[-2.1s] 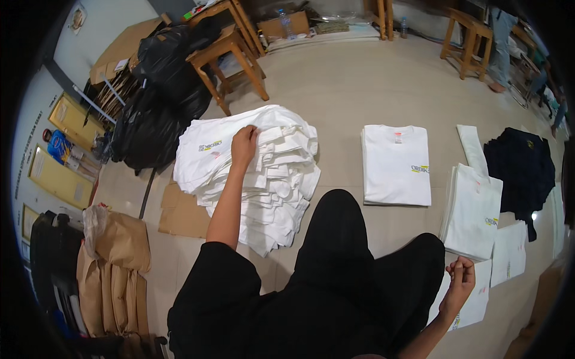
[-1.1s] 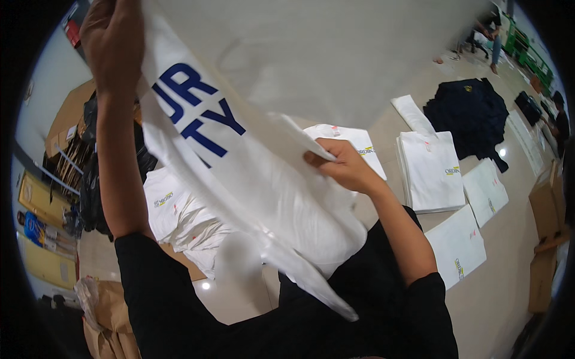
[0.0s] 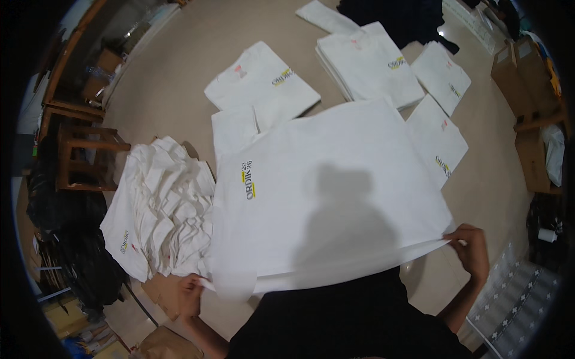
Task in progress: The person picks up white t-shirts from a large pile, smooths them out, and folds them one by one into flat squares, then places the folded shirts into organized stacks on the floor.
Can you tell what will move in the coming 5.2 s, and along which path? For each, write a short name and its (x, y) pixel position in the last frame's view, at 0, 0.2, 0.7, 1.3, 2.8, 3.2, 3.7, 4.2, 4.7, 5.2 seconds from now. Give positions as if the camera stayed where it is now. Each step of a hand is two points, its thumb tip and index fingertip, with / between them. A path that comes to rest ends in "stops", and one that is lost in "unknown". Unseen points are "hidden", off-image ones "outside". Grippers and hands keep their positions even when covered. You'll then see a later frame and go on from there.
white t-shirt with ORDIK logo: (319, 197) (315, 209) (314, 201) (308, 195) (322, 196) (319, 194) (316, 193) (315, 189) (317, 188) (312, 187)
left hand: (197, 279)/(200, 282) (219, 268)/(222, 268) (211, 164)/(220, 172) (182, 157)/(191, 155) (218, 250)/(217, 257) (231, 243)/(228, 246) (280, 227)/(280, 221) (245, 203)/(232, 186) (213, 147)/(223, 153) (206, 144)/(210, 144)
right hand: (451, 243)/(449, 237) (430, 236)/(429, 232) (378, 113)/(375, 122) (401, 87)/(401, 89) (433, 191)/(433, 195) (418, 193)/(423, 194) (423, 190)/(427, 184) (413, 146)/(413, 148) (384, 107)/(384, 110) (400, 103)/(402, 102)

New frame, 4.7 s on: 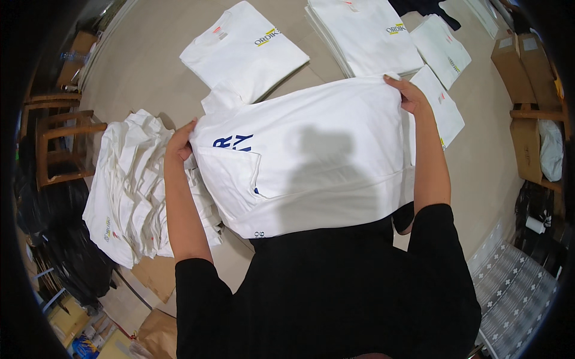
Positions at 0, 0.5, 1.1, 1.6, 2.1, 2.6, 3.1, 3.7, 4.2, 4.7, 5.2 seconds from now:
white t-shirt with ORDIK logo: (305, 157) (301, 156) (304, 175) (299, 175) (326, 169) (321, 172) (324, 167) (338, 166) (336, 168) (350, 131) (270, 105)
left hand: (192, 114)/(203, 120) (184, 112)/(189, 111) (182, 180)/(184, 176) (180, 153)/(178, 150) (225, 160)/(211, 137) (242, 187)/(223, 167) (210, 177)/(197, 165) (362, 104)/(356, 93) (399, 111)/(390, 105) (388, 4)/(384, 11) (192, 37)/(203, 22)
right hand: (383, 75)/(381, 78) (400, 73)/(402, 72) (413, 129)/(410, 122) (393, 113)/(389, 107) (420, 178)/(418, 185) (413, 195)/(403, 195) (409, 190)/(404, 181) (414, 186)/(406, 178) (427, 191)/(429, 187) (466, 124)/(457, 112) (357, 68)/(356, 54)

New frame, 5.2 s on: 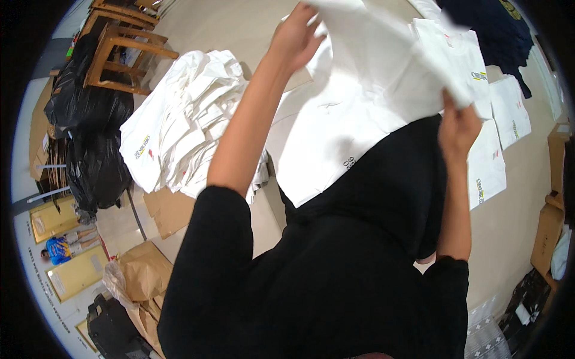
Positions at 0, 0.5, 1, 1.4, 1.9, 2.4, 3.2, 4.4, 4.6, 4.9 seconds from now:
white t-shirt with ORDIK logo: (359, 94) (308, 137) (310, 137) (310, 136) (346, 89) (431, 147) (405, 169) stops
left hand: (307, 7)/outside (248, 117)/(256, 116) (252, 121)/(264, 122) (252, 124)/(258, 122) (250, 89)/(243, 70) (339, 49)/(339, 44) (355, 147)/(351, 150) (348, 173)/(343, 176) (349, 172)/(342, 176) (355, 161)/(345, 169)
right hand: (442, 93)/(444, 82) (305, 207)/(306, 206) (308, 202)/(306, 200) (309, 205)/(313, 204) (415, 113)/(424, 107) (520, 161)/(520, 154) (444, 198)/(429, 200) (432, 211)/(433, 213) (430, 216)/(428, 219) (438, 204)/(431, 208)

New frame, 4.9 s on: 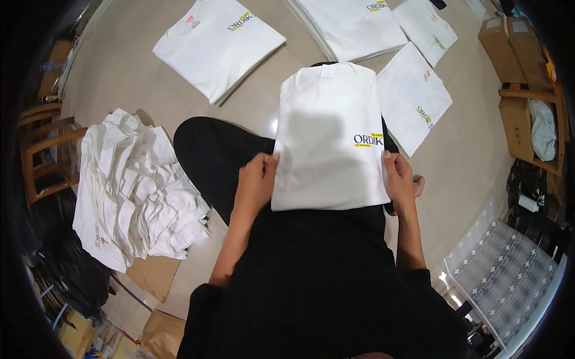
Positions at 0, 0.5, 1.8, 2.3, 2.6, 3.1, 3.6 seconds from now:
left hand: (275, 156)/(271, 167) (267, 123)/(270, 131) (275, 132)/(270, 141) (278, 147)/(269, 154) (275, 177)/(274, 183) (295, 201)/(296, 179) (281, 197)/(283, 196)
right hand: (384, 155)/(379, 161) (390, 116)/(385, 124) (370, 137)/(373, 151) (374, 160)/(376, 169) (380, 180)/(384, 194) (384, 193)/(383, 190) (386, 195)/(385, 193)

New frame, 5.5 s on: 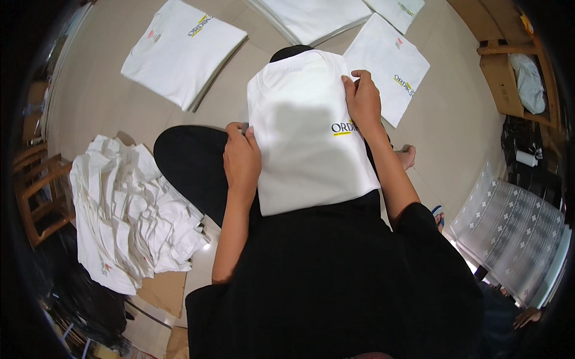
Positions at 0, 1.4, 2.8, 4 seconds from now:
left hand: (250, 130)/(241, 129) (248, 84)/(252, 93) (293, 63)/(292, 60) (301, 71)/(309, 60)
right hand: (347, 80)/(355, 78) (349, 65)/(358, 62) (299, 71)/(312, 74) (310, 74)/(310, 72)

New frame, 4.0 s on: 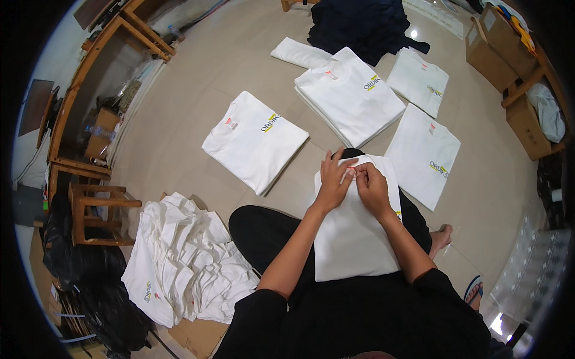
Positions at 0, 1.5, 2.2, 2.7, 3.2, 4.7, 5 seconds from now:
white t-shirt with ORDIK logo: (355, 220) (359, 220) (359, 219) (359, 220) (369, 207) (349, 95) (350, 96)
left hand: (352, 172)/(357, 161) (313, 211)/(311, 221) (309, 211)/(311, 218) (319, 217)/(312, 224) (313, 208)/(321, 207) (305, 84)/(305, 96) (294, 80)/(290, 82)
right hand: (358, 174)/(358, 172) (396, 200)/(397, 211) (401, 200)/(397, 212) (399, 218)/(396, 230) (415, 175)/(409, 177) (381, 94)/(389, 83) (347, 117)/(356, 94)

